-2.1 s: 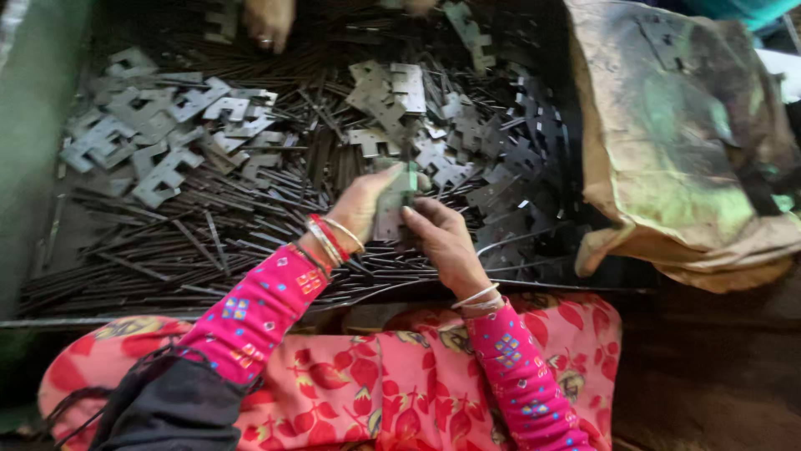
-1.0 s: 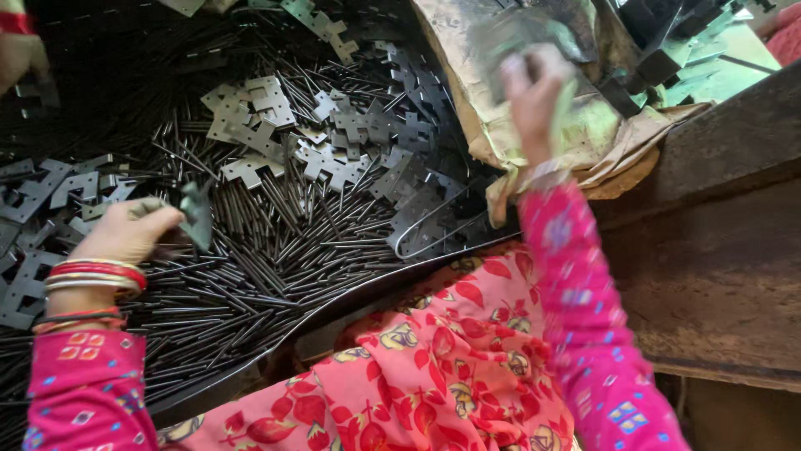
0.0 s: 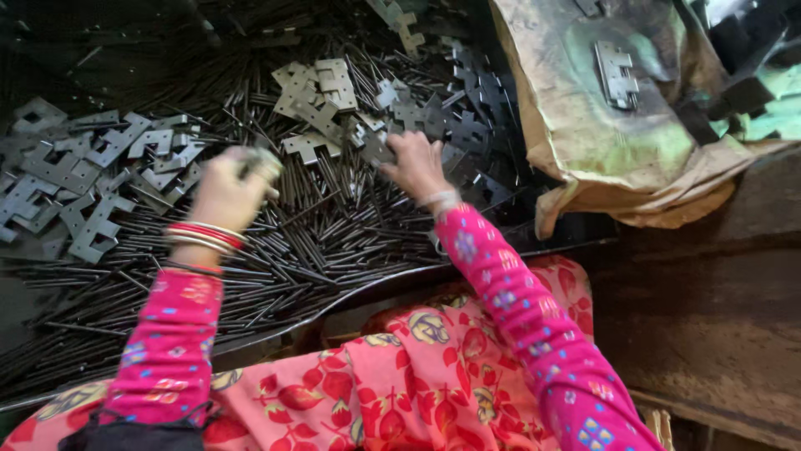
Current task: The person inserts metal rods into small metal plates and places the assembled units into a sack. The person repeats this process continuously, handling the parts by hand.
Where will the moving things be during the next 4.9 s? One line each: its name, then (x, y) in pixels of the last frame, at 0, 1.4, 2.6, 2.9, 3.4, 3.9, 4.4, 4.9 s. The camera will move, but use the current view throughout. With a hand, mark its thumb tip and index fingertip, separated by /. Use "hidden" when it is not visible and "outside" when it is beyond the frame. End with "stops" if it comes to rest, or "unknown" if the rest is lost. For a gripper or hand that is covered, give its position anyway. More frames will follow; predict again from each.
notched steel hinge plate: (260, 165) (343, 208) (583, 53) (586, 65) (609, 79) stops
notched steel hinge plate: hidden hidden (238, 166) (279, 197) (175, 138) (293, 182) (334, 199) (172, 130)
left hand: (274, 168)/(272, 169) (330, 175)/(357, 185) (203, 133)/(210, 145) (259, 154)/(271, 167) (150, 115)/(178, 94) (317, 192)/(304, 187) (317, 205)/(319, 198) (210, 142)/(209, 140)
right hand: (379, 170)/(387, 149) (363, 221)/(353, 213) (592, 49)/(598, 46) (579, 67)/(595, 52) (397, 145)/(412, 116) (394, 218)/(396, 205) (418, 216)/(439, 208) (393, 222)/(413, 204)

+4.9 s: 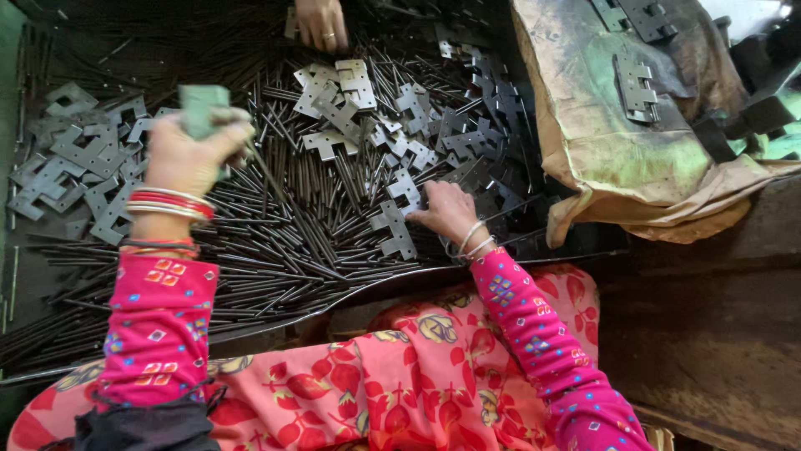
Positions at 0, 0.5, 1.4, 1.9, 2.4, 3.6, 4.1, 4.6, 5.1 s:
notched steel hinge plate: (204, 113) (257, 148) (286, 167) (344, 194) (369, 203) (374, 203) (385, 203) (500, 128) (674, 66)
notched steel hinge plate: (404, 190) (407, 188) (413, 158) (364, 193) hidden hidden hidden hidden hidden
notched steel hinge plate: hidden hidden hidden hidden hidden (201, 119) (251, 160) (254, 154) (224, 126)
left hand: (239, 127)/(238, 125) (273, 154)/(269, 152) (301, 151)/(316, 148) (342, 173)/(362, 170) (221, 170)/(207, 147) (198, 144)/(186, 118) (260, 160)/(249, 161) (240, 137)/(236, 137) (200, 92)/(240, 103)
right hand: (408, 218)/(430, 202) (411, 216)/(429, 198) (426, 169)/(422, 169) (390, 199)/(390, 188) (386, 211)/(382, 207) (392, 210)/(387, 207) (393, 208)/(391, 204) (501, 151)/(508, 143) (650, 62)/(716, 50)

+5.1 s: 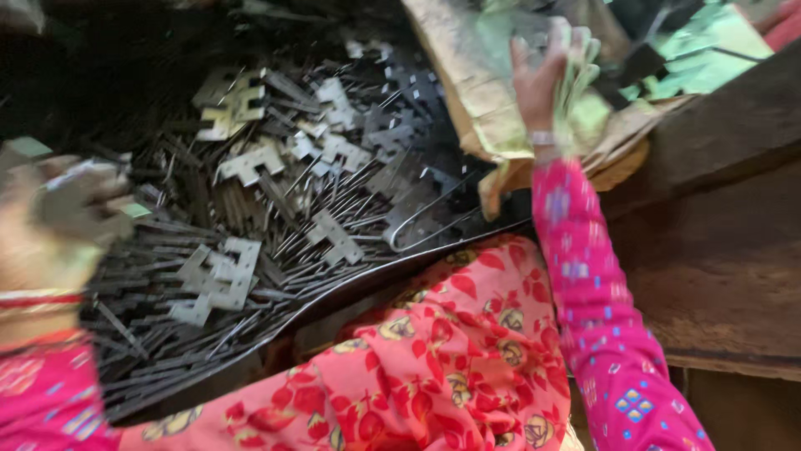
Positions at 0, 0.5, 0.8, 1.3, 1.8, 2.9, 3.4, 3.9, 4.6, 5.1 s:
notched steel hinge plate: (532, 44) (496, 71) (496, 71) (496, 71) (496, 71) hidden hidden hidden hidden hidden
notched steel hinge plate: (333, 238) (321, 242) (342, 208) (334, 213) (280, 234) hidden hidden hidden hidden hidden
notched steel hinge plate: (81, 200) (97, 213) (178, 234) (124, 229) (215, 254) (329, 179) (520, 59) (511, 72) (511, 72) hidden
notched steel hinge plate: (232, 273) (232, 273) (232, 273) (232, 273) hidden (227, 245) (101, 220) (198, 219) (300, 275) (148, 198)
left hand: (33, 173)/(95, 172) (127, 200)/(150, 207) (179, 250)/(178, 236) (142, 197)/(171, 198) (224, 210)/(261, 209) (216, 235)/(221, 228) (56, 172)/(99, 186) (220, 231)/(204, 231) (294, 302)/(282, 286) (198, 210)/(199, 206)
right hand: (517, 42)/(566, 22) (310, 251)/(322, 232) (353, 189)/(331, 202) (325, 223)/(326, 207) (264, 225)/(267, 206) (361, 183)/(355, 177) (534, 60)/(544, 58) (369, 179)/(362, 167) (366, 206)/(357, 205) (350, 220)/(349, 208)

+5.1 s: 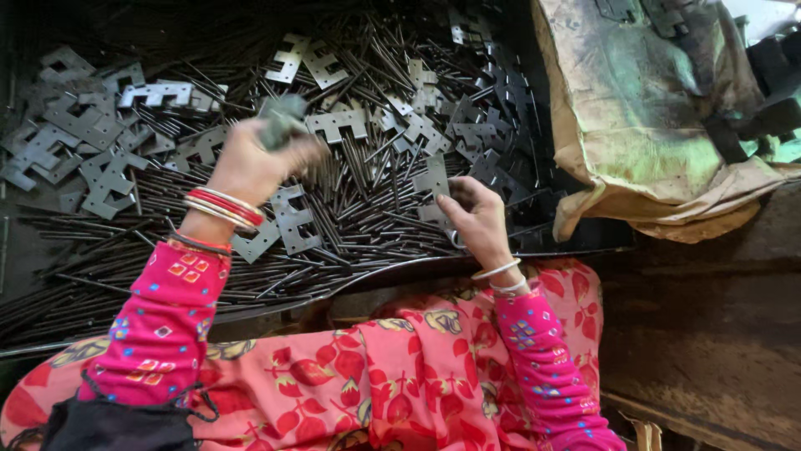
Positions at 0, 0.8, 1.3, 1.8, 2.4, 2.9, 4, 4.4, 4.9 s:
notched steel hinge plate: (282, 121) (354, 196) (412, 156) (649, 76) (656, 73) stops
notched steel hinge plate: (294, 219) (294, 219) (286, 189) (272, 156) (302, 146) (373, 238) (336, 189) (364, 203) (493, 156)
notched steel hinge plate: (254, 242) (254, 242) (254, 242) (254, 242) (254, 242) (254, 242) (254, 242) (267, 237) (322, 166)
notched steel hinge plate: (433, 188) (372, 195) hidden hidden hidden hidden hidden hidden hidden
notched steel hinge plate: hidden hidden hidden hidden hidden (439, 187) (363, 195) hidden hidden
left hand: (319, 145)/(317, 142) (350, 156)/(383, 169) (290, 205)/(263, 186) (266, 102)/(281, 116) (324, 171)/(312, 171) (355, 247)/(352, 241) (334, 158)/(365, 166) (295, 208)/(269, 183) (306, 153)/(297, 153)
right hand: (441, 196)/(441, 184) (382, 214)/(375, 200) (435, 179)/(435, 169) (682, 59)/(741, 44) (452, 190)/(467, 185) (446, 204)/(453, 190) (381, 204)/(385, 187) (389, 214)/(383, 206) (495, 179)/(498, 169)

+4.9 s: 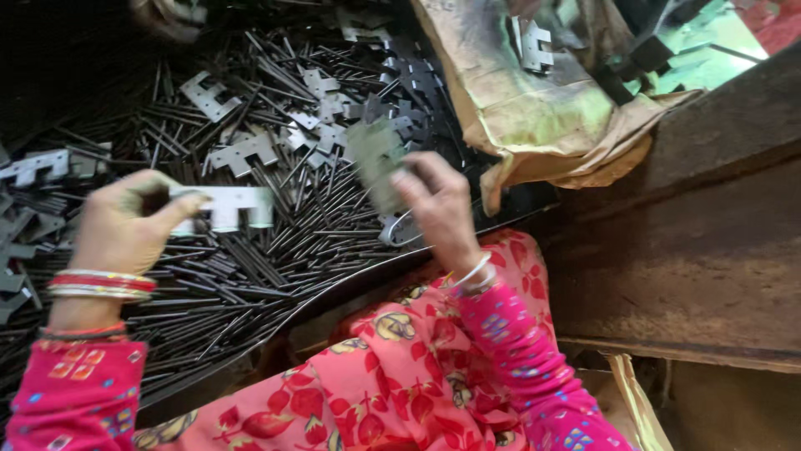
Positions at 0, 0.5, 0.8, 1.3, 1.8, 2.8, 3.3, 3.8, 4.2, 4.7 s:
notched steel hinge plate: (376, 163) (551, 35) (528, 59) (528, 59) hidden hidden hidden hidden hidden hidden
notched steel hinge plate: (223, 208) (93, 154) (139, 154) (221, 213) (256, 254) (251, 236) (511, 34) (525, 40) stops
notched steel hinge plate: hidden hidden hidden (377, 191) (399, 184) (280, 230) hidden hidden hidden hidden
U-shaped metal tongs: (403, 228) (403, 228) (403, 228) (403, 228) (403, 228) (403, 228) (403, 228) (403, 228) (402, 197) (360, 224)
left hand: (200, 199)/(191, 202) (43, 178)/(38, 157) (146, 193)/(148, 163) (244, 236)/(248, 230) (272, 268)/(272, 257) (242, 193)/(286, 199) (267, 198)/(287, 202) (296, 235)/(296, 229) (305, 224)/(316, 228) (313, 237)/(332, 230)
right hand: (399, 179)/(401, 168) (562, 39)/(564, 37) (452, 104)/(464, 97) (394, 186)/(392, 176) (409, 151)/(396, 158) (282, 234)/(278, 229) (523, 34)/(524, 38) (415, 195)/(404, 183) (417, 196)/(399, 186) (327, 293)/(304, 277)

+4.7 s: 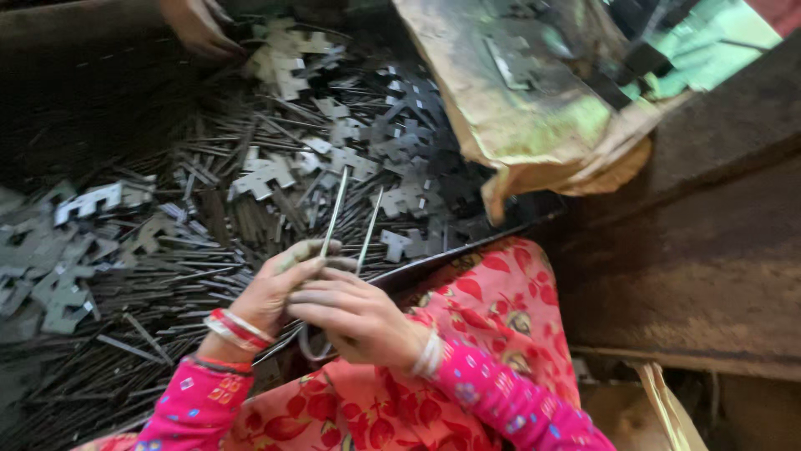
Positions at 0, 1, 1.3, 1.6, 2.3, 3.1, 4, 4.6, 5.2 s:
U-shaped metal tongs: (344, 251) (84, 244) (25, 287) (162, 258) (7, 309) (140, 247) (215, 241) (160, 260) (283, 238)
left hand: (313, 262)/(331, 254) outside outside outside outside outside (40, 339)/(33, 345) (82, 320)/(24, 323) (83, 306)/(43, 314)
right hand: (322, 318)/(296, 304) (159, 256)/(127, 218) (100, 263)/(49, 246) (237, 238)/(182, 217) (69, 289)/(4, 273) (232, 230)/(171, 206) (301, 229)/(259, 205) (231, 233)/(194, 215) (364, 222)/(307, 203)

